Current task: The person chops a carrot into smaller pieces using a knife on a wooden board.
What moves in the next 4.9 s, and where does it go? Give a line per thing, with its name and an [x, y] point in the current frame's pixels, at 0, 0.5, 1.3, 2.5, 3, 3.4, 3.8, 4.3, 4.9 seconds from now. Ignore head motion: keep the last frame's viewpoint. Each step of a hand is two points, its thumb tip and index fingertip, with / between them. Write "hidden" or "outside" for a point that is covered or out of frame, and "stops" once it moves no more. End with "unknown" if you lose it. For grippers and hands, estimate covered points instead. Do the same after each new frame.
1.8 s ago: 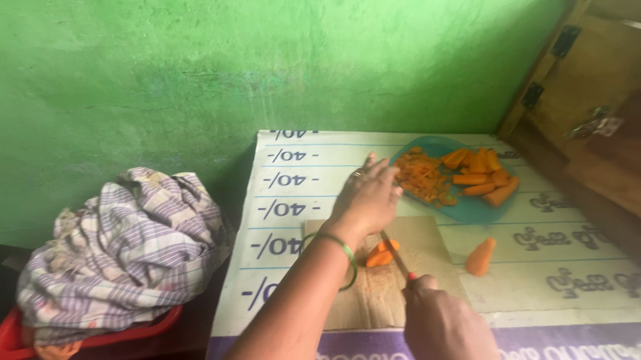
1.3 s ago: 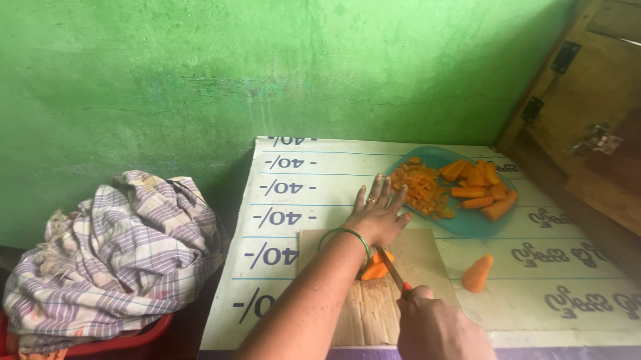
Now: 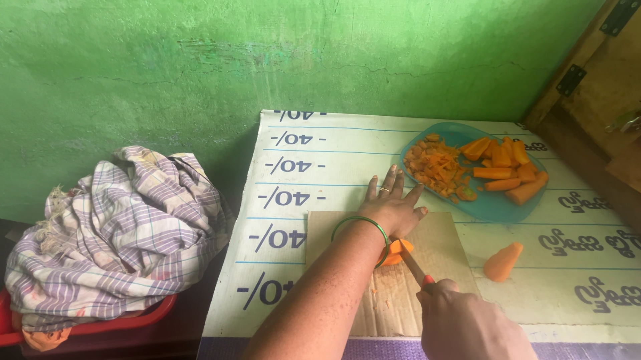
knife with red and dark handle: [415, 267] [412, 270] [410, 266] [409, 264] [408, 267] [406, 264] stops
left hand: [424, 209]/[420, 184] [423, 205]/[419, 181] [377, 206]/[380, 213] [395, 256]/[389, 243] [387, 261]/[388, 247] [389, 261]/[390, 245] [388, 264]/[388, 244] [390, 264]/[391, 246] [385, 264]/[395, 241]
right hand: [427, 296]/[450, 305] [422, 299]/[447, 312] [419, 298]/[442, 307] [426, 308]/[439, 307] [425, 300]/[445, 310] [418, 301]/[435, 309] [420, 298]/[438, 307] [416, 299]/[431, 304] [412, 295]/[431, 305]

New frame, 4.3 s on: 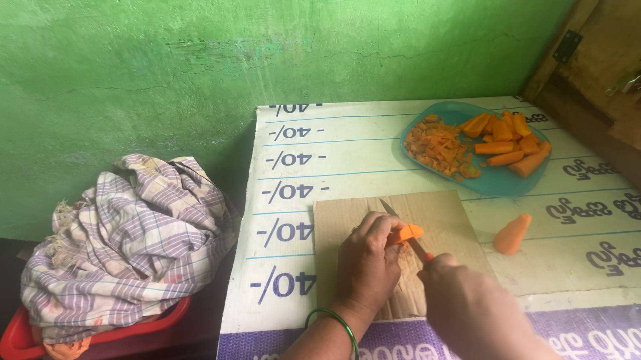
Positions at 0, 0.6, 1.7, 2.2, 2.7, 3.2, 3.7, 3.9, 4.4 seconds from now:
left hand: [399, 245]/[399, 227] [394, 245]/[403, 221] [396, 243]/[404, 217] [387, 242]/[399, 221] [385, 241]/[389, 226] [391, 240]/[385, 231] [393, 236]/[384, 227] [393, 236]/[387, 219] [397, 227]/[399, 215]
right hand: [427, 278]/[443, 282] [424, 274]/[443, 283] [427, 286]/[440, 280] [429, 287]/[428, 246] [438, 292]/[431, 253] [448, 301]/[434, 258] [439, 295]/[436, 252] [441, 300]/[439, 254] [442, 299]/[437, 250]

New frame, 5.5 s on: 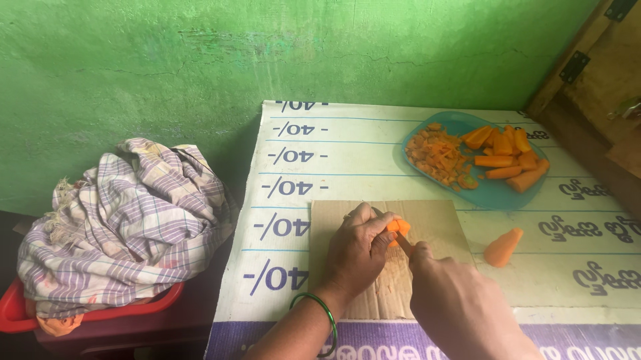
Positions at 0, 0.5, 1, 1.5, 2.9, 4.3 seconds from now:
knife with red and dark handle: [404, 243] [401, 250] [404, 247] [403, 249] [414, 255] [419, 266]
thick carrot chunk: [398, 229] [396, 230] [399, 233] [398, 230] [412, 236] [416, 242]
left hand: [393, 232]/[399, 219] [395, 233]/[395, 219] [395, 234]/[401, 225] [394, 236]/[395, 220] [407, 242]/[404, 228] [410, 247]/[406, 236]
right hand: [435, 278]/[427, 251] [422, 304]/[423, 260] [432, 280]/[426, 258] [422, 296]/[427, 256] [437, 314]/[436, 266] [441, 315]/[441, 275]

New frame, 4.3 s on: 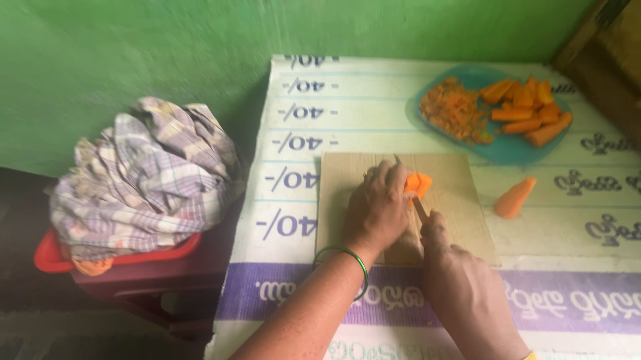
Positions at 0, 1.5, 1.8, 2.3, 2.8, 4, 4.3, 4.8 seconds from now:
knife with red and dark handle: [420, 209] [417, 211] [417, 214] [420, 219] [417, 214] [415, 226] [421, 221] hidden
left hand: [411, 191]/[407, 178] [419, 189]/[420, 177] [417, 192]/[415, 178] [416, 197]/[417, 182] [418, 194]/[418, 180] [412, 199]/[408, 193] [432, 203]/[426, 185] [422, 197]/[419, 186]
right hand: [439, 253]/[441, 217] [433, 276]/[432, 217] [437, 279]/[431, 220] [442, 282]/[434, 219] [442, 279]/[434, 215] [420, 276]/[428, 222] [429, 279]/[433, 220] [429, 277]/[429, 225]

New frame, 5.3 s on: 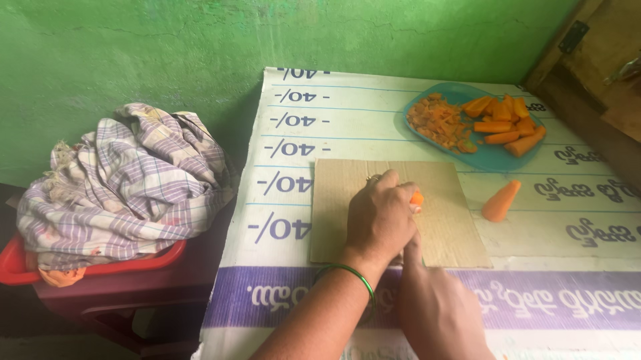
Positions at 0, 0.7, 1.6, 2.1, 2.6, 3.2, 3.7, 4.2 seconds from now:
knife with red and dark handle: hidden hidden [404, 235] [423, 267] [470, 236] [355, 153] [528, 54] [545, 76]
thick carrot chunk: [415, 199] [414, 200] [415, 198] [393, 192] [378, 189] [367, 185] [498, 109] [514, 117]
left hand: [417, 204]/[413, 200] [415, 204]/[409, 200] [415, 205]/[409, 196] [396, 194]/[388, 174] [367, 182]/[366, 169] [341, 174]/[345, 161] [349, 171]/[350, 162] [349, 172]/[349, 164]
right hand: [412, 283]/[421, 230] [418, 277]/[420, 226] [418, 295]/[418, 239] [442, 314]/[445, 274] [475, 307]/[489, 281] [367, 200]/[384, 191] [512, 130]/[519, 123] [530, 128]/[537, 122]

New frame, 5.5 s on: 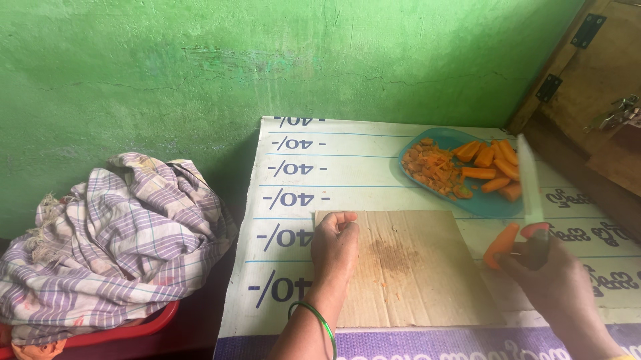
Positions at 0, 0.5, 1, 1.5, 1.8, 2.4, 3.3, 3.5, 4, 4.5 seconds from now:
knife with red and dark handle: [531, 195] [513, 216] [504, 219] [496, 222] [464, 227] [499, 220] [451, 230] [455, 246] [443, 279] [439, 275]
tapered carrot piece: [501, 247] [449, 264] [436, 252] [400, 284] [423, 295] [441, 266] [412, 253] [414, 255] [412, 256] [408, 257]
left hand: [352, 228]/[353, 220] [464, 305]/[457, 248] [449, 264]/[436, 240] [402, 225]/[407, 272] [401, 220]/[418, 280] [447, 256]/[444, 245] [426, 263]/[408, 239] [425, 267]/[407, 242] [421, 269]/[406, 247] [418, 267]/[403, 246]
right hand: [499, 257]/[523, 237] [469, 268]/[477, 248] [485, 272]/[474, 268] [476, 269]/[472, 275] [448, 299]/[450, 278] [462, 285]/[465, 273] [475, 276]/[459, 280] [491, 303]/[479, 288] [475, 336]/[478, 295] [475, 328]/[469, 298]

